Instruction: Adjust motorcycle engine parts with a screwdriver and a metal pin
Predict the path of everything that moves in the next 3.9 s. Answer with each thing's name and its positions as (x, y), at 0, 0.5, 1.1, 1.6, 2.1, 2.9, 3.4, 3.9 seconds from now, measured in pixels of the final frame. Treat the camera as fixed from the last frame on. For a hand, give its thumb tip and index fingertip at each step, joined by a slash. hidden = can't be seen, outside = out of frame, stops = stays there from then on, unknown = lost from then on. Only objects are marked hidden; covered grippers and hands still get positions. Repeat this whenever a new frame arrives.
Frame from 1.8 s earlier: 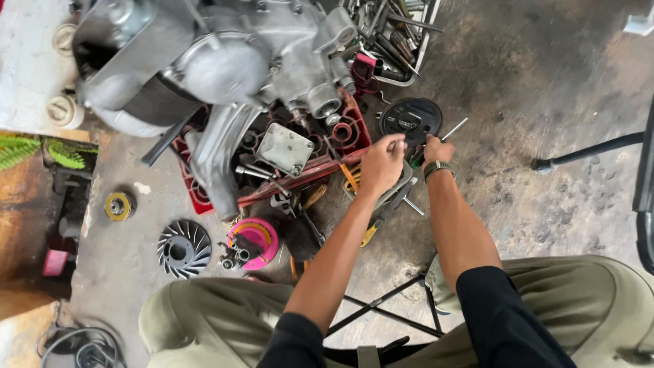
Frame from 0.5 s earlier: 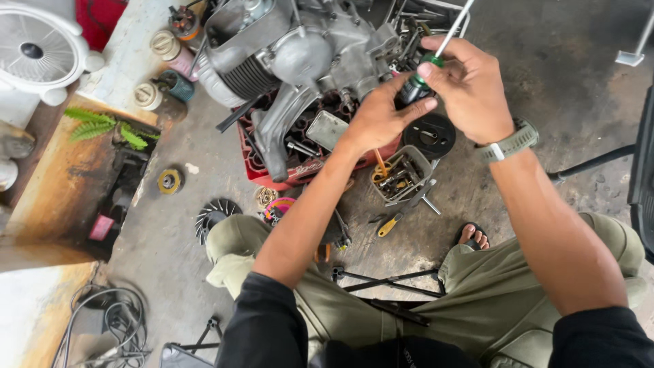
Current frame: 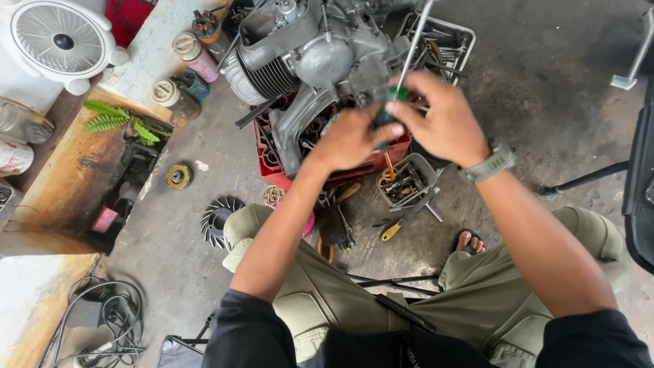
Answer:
green-handled screwdriver: (400, 89) (380, 195) (349, 159) (342, 153) (340, 148) (336, 146) (336, 145) (318, 143)
left hand: (402, 132)/(393, 117) (383, 170)/(385, 175) (349, 125)/(352, 145) (341, 121)/(343, 142) (340, 117)/(341, 138) (332, 113)/(334, 135) (335, 113)/(336, 135) (316, 106)/(327, 132)
right hand: (389, 101)/(390, 89) (381, 202)/(379, 189) (395, 110)/(390, 124) (383, 104)/(385, 114) (385, 108)/(390, 115) (398, 99)/(387, 114) (385, 108)/(384, 115) (395, 105)/(384, 116)

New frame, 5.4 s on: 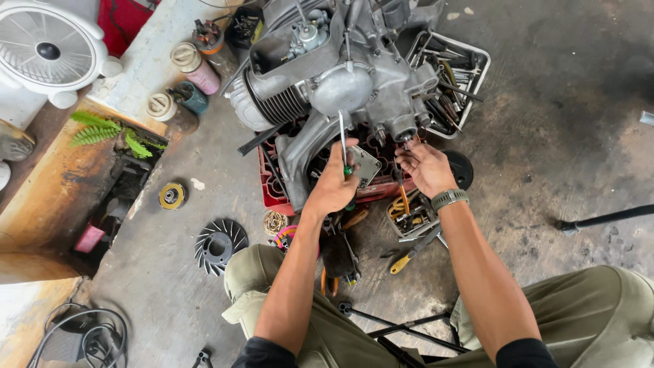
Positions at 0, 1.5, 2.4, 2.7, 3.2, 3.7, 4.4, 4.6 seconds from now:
green-handled screwdriver: (346, 166) (361, 152) (358, 154) (351, 157) (332, 153) stops
left hand: (350, 179)/(356, 144) (366, 166)/(369, 137) (362, 166)/(364, 140) (357, 165)/(358, 143) (339, 162)/(346, 147) (337, 161)/(344, 149) (340, 163)/(347, 154) (340, 163)/(347, 154)
right hand: (408, 143)/(406, 146) (415, 139)/(411, 145) (414, 139)/(409, 144) (423, 141)/(423, 145) (382, 158)/(381, 143) (368, 168)/(365, 161) stops

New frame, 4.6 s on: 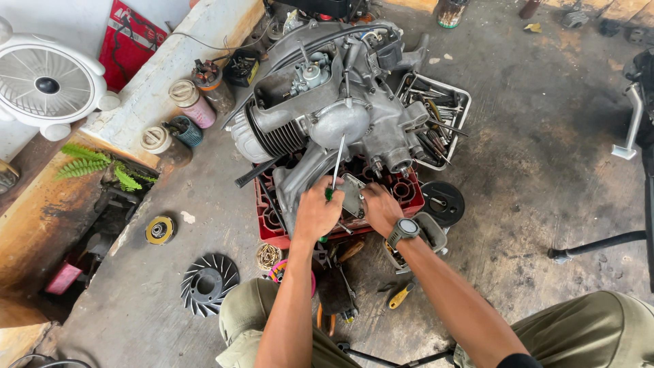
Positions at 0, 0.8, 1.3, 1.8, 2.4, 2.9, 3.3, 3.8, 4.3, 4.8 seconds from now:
green-handled screwdriver: (332, 188) (411, 170) (459, 227) (418, 250) (424, 247) stops
left hand: (338, 194)/(344, 185) (364, 183)/(366, 170) (347, 179)/(354, 177) (343, 180)/(350, 179) (340, 180)/(346, 179) (333, 180)/(339, 179) (336, 178)/(341, 176) (335, 175)/(341, 174) (351, 186)/(349, 193) (394, 215)/(397, 212)
right hand: (366, 199)/(360, 193) (405, 198)/(407, 179) (460, 235)/(468, 231) (425, 243)/(431, 238) (426, 253)/(432, 235) (361, 285)/(360, 284) (355, 243)/(362, 240) (351, 244)/(360, 248) (359, 264)/(365, 264) (428, 202)/(422, 206)

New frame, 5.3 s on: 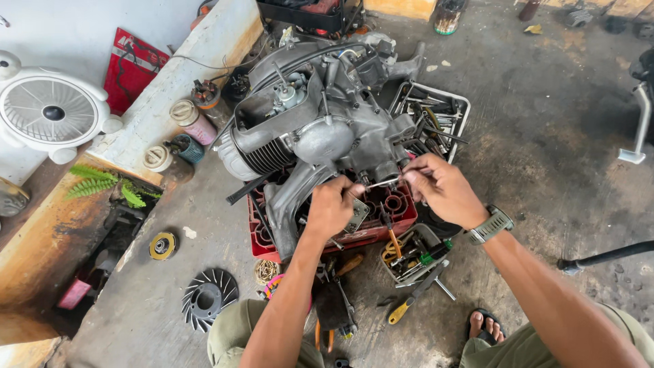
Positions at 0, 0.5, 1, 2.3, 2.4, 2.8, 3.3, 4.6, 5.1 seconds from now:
thin metal pin tool: (388, 181) (386, 164) (385, 164) (383, 163) (384, 163) (386, 163) (388, 165) (380, 169) (380, 171)
left hand: (361, 188)/(355, 195) (357, 181)/(353, 171) (358, 179)/(354, 174) (358, 177)/(357, 173) (358, 177)/(356, 173) (357, 177)/(354, 176) (359, 178)/(356, 177) (363, 189)/(359, 184) (362, 190)/(359, 186)
right hand: (410, 174)/(406, 170) (400, 164)/(398, 158) (402, 163)/(400, 159) (400, 158)/(397, 157) (401, 157)/(398, 157) (400, 157)/(396, 156) (400, 157)/(398, 157) (388, 164)/(384, 162) (387, 164)/(383, 162)

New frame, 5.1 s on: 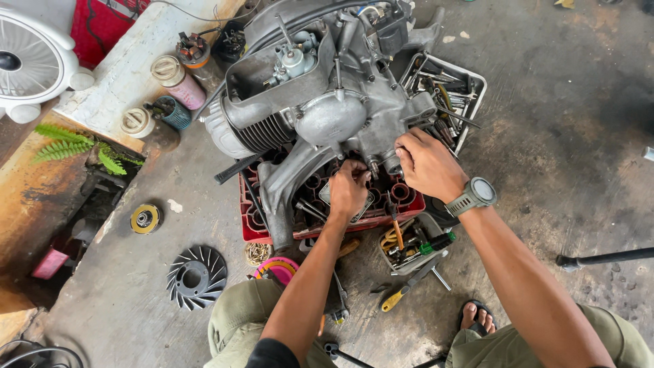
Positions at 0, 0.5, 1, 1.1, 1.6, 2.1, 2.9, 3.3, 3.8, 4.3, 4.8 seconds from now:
thin metal pin tool: (393, 155) (393, 156) (413, 151) (418, 149) (422, 169) (423, 167) (459, 138) (450, 139) (441, 138) stops
left hand: (369, 174)/(365, 169) (368, 174)/(366, 171) (371, 184)/(369, 181) (370, 191)/(368, 187) (335, 204)/(335, 201) (334, 202)/(335, 202) (405, 170)/(406, 154) (424, 164)/(416, 143) (425, 164)/(417, 147) stops
right hand: (402, 149)/(398, 146) (400, 150)/(396, 146) (416, 153)/(419, 137) (423, 154)/(430, 142) (439, 168)/(444, 160) (437, 165)/(442, 155) (476, 140)/(470, 133) (462, 136)/(467, 128) (452, 133)/(459, 125) (453, 133)/(458, 127) (456, 136)/(461, 130)

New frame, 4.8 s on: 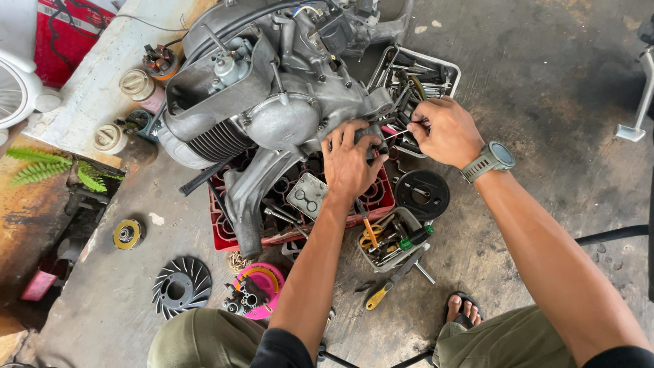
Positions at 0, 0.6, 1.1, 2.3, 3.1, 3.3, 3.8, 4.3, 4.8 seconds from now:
thin metal pin tool: (403, 133) (407, 132) (407, 132) (397, 152) (405, 147) (405, 149) (408, 147) (419, 144) (411, 160)
left hand: (383, 159)/(375, 145) (386, 159)/(375, 145) (385, 158)/(376, 146) (384, 161)/(374, 146) (379, 151)/(376, 146) (378, 150)/(376, 147) (379, 154)/(375, 152) (385, 164)/(381, 164) (334, 206)/(332, 199)
right hand: (415, 128)/(418, 121) (419, 126)/(421, 120) (419, 127)/(424, 120) (403, 153)/(399, 154) (413, 146)/(410, 148) (414, 148)/(412, 149) (418, 145)/(413, 149) (430, 140)/(428, 140) (430, 170)/(418, 170)

